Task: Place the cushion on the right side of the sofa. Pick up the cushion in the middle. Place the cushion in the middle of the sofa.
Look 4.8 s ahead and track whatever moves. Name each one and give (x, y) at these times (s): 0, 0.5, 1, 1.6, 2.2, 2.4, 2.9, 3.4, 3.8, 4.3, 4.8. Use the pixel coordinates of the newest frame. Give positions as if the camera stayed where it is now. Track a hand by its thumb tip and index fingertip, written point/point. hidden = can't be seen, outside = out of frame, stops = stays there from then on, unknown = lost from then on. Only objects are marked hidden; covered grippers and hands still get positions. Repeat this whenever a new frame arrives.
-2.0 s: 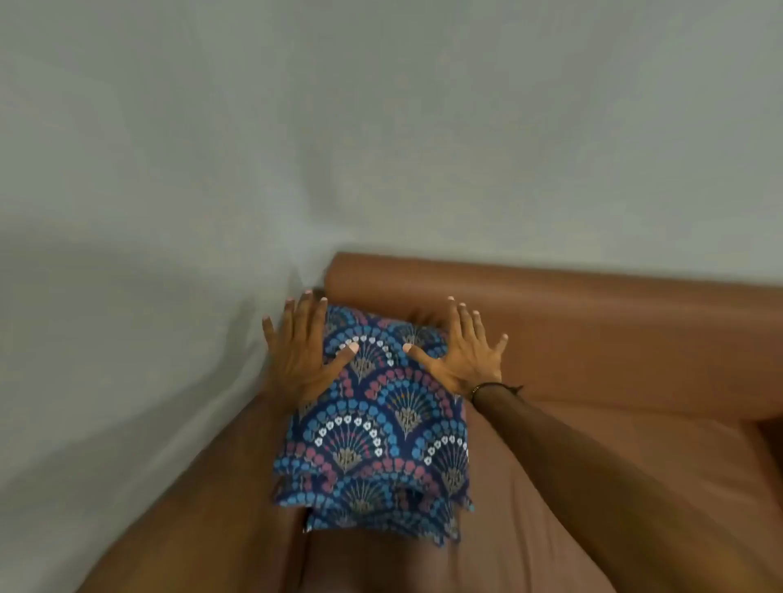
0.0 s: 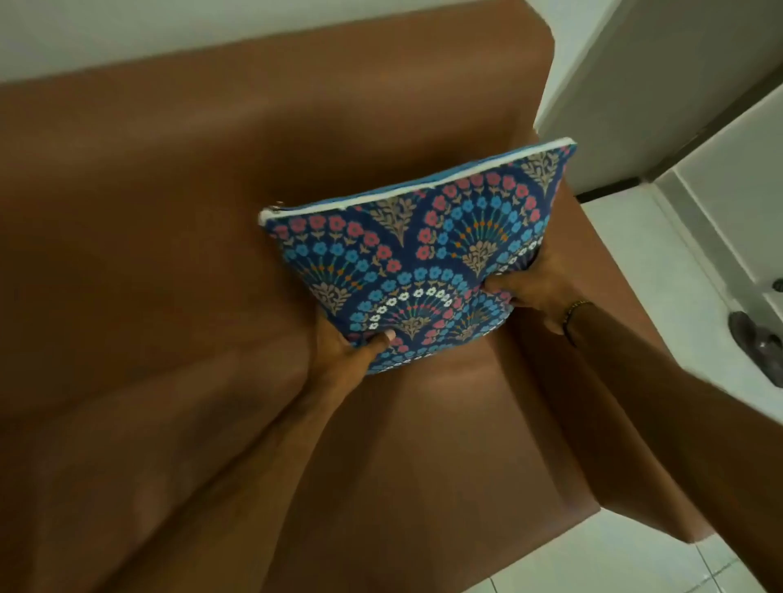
blue fan-patterned cushion: (422, 263) (253, 404) stops
blue fan-patterned cushion: outside outside outside outside (168, 356) (182, 347) (198, 346) (198, 346) (198, 346) (198, 346) (164, 349)

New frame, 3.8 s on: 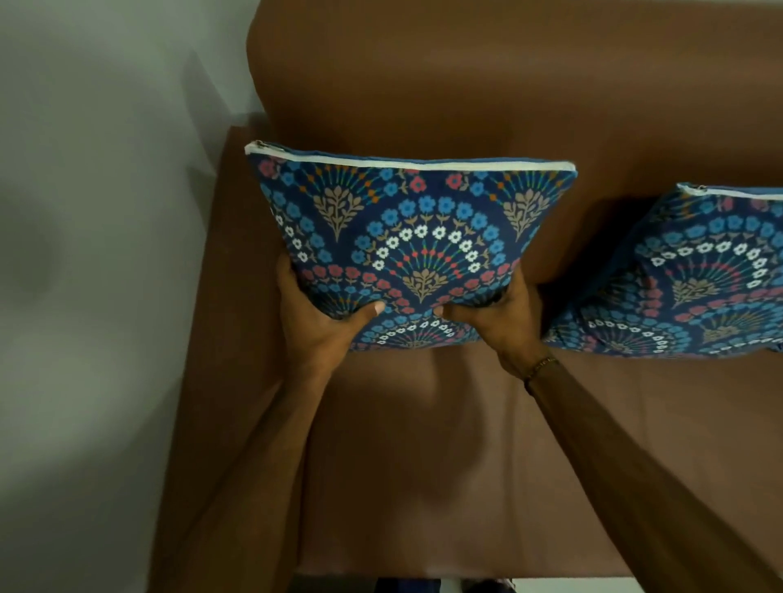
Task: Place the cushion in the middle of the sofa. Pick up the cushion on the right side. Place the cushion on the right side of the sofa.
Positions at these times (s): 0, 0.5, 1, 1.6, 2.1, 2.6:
blue fan-patterned cushion: (691, 279) (691, 279) (686, 265) (670, 259) (653, 269) (653, 269)
blue fan-patterned cushion: (410, 251) (395, 255) (346, 259) (346, 259) (346, 259) hidden
left hand: (384, 303)/(298, 249) (398, 345)/(328, 316) (682, 344)/(606, 277) (693, 311)/(612, 258) outside outside
right hand: (440, 317)/(479, 260) (470, 333)/(504, 283) (781, 348)/outside outside outside outside

